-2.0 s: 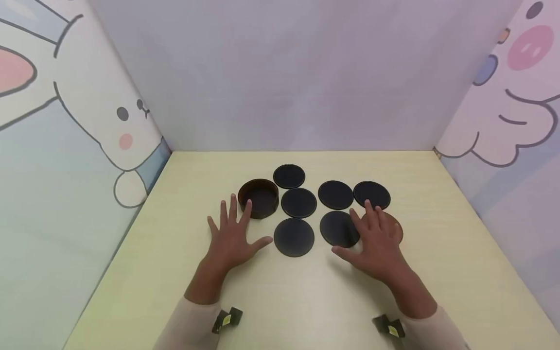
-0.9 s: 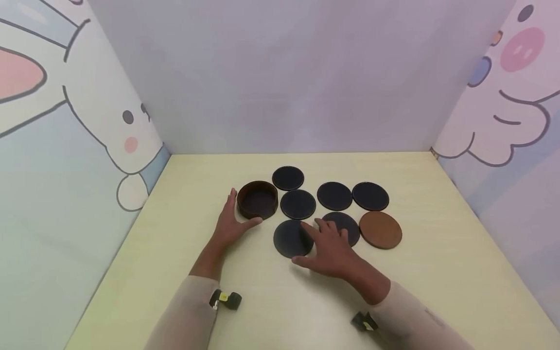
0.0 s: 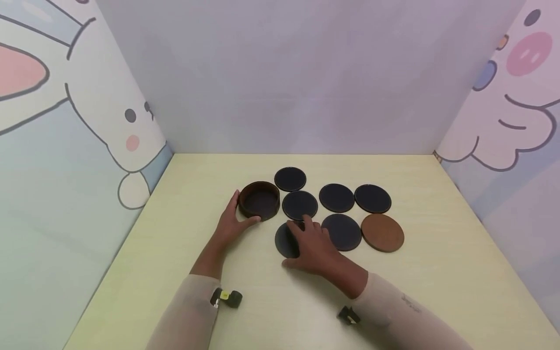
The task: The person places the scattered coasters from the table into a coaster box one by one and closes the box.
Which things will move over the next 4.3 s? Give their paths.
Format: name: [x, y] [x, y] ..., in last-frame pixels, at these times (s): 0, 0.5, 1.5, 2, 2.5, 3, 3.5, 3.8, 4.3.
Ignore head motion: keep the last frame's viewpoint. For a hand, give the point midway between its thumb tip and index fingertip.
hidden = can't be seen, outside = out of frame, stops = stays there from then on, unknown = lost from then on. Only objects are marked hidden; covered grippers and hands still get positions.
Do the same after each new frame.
round black coaster: [294, 239] [294, 241] [292, 242] [291, 244] [292, 243] [291, 239] [287, 225] [283, 215] [272, 203]
right hand: [284, 244] [285, 244] [282, 247] [282, 246] [284, 245] [283, 240] [280, 225] [277, 215] [268, 203]

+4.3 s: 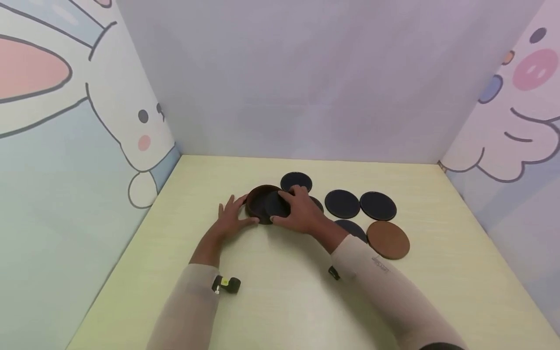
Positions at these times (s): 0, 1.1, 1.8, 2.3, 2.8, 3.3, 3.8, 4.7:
round black coaster: [279, 205] [266, 201] [265, 202] [267, 208] stops
right hand: [275, 206] [260, 201] [260, 202] [264, 199] [278, 196] [290, 198] [294, 209] [294, 212]

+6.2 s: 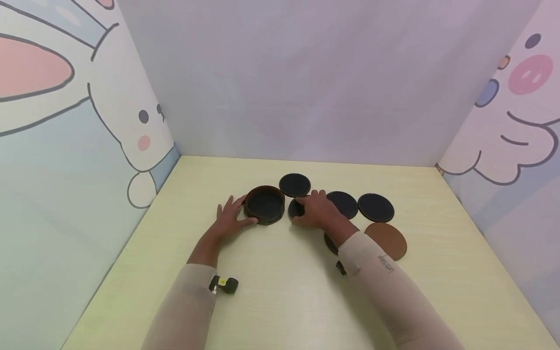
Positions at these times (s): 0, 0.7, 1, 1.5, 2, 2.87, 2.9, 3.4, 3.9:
round black coaster: [304, 210] [301, 198] [298, 196] [289, 197] [278, 200] [266, 199] stops
right hand: [295, 211] [292, 196] [287, 195] [279, 198] [268, 201] [257, 199] stops

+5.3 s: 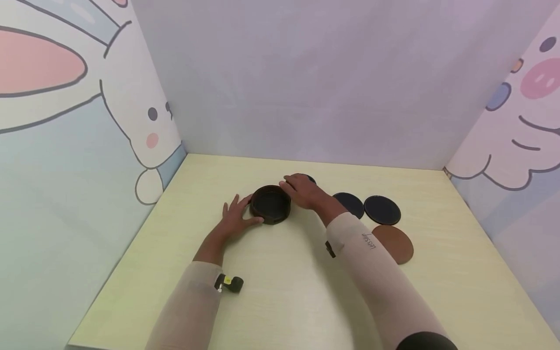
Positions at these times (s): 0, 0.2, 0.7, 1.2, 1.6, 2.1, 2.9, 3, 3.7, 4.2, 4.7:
right hand: [282, 181] [287, 180] [297, 180] [295, 183] [295, 184] [292, 187] [292, 188] [292, 189] [294, 187] [297, 183] [292, 179]

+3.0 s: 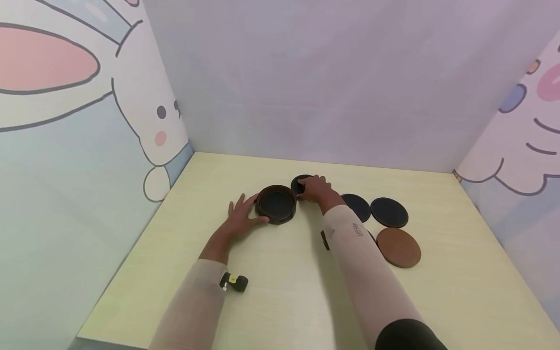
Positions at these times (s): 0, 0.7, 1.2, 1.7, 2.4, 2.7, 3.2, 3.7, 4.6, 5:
round black coaster: [306, 186] [308, 188] [311, 185] [305, 181] [292, 188] [285, 193] [278, 197] [275, 200] stops
right hand: [297, 189] [300, 187] [303, 184] [298, 179] [284, 189] [278, 195] [271, 201] stops

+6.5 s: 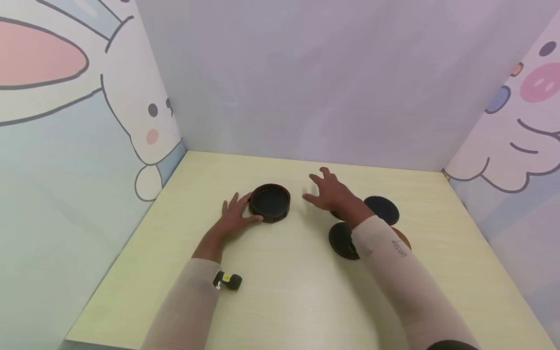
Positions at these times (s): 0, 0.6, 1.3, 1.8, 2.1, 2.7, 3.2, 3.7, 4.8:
round black coaster: [345, 207] [345, 207] [345, 207] [345, 207] [345, 207] [342, 203] [339, 200] [331, 196] [306, 191]
right hand: [308, 186] [327, 192] [338, 204] [339, 206] [338, 206] [336, 202] [333, 196] [325, 192] [301, 186]

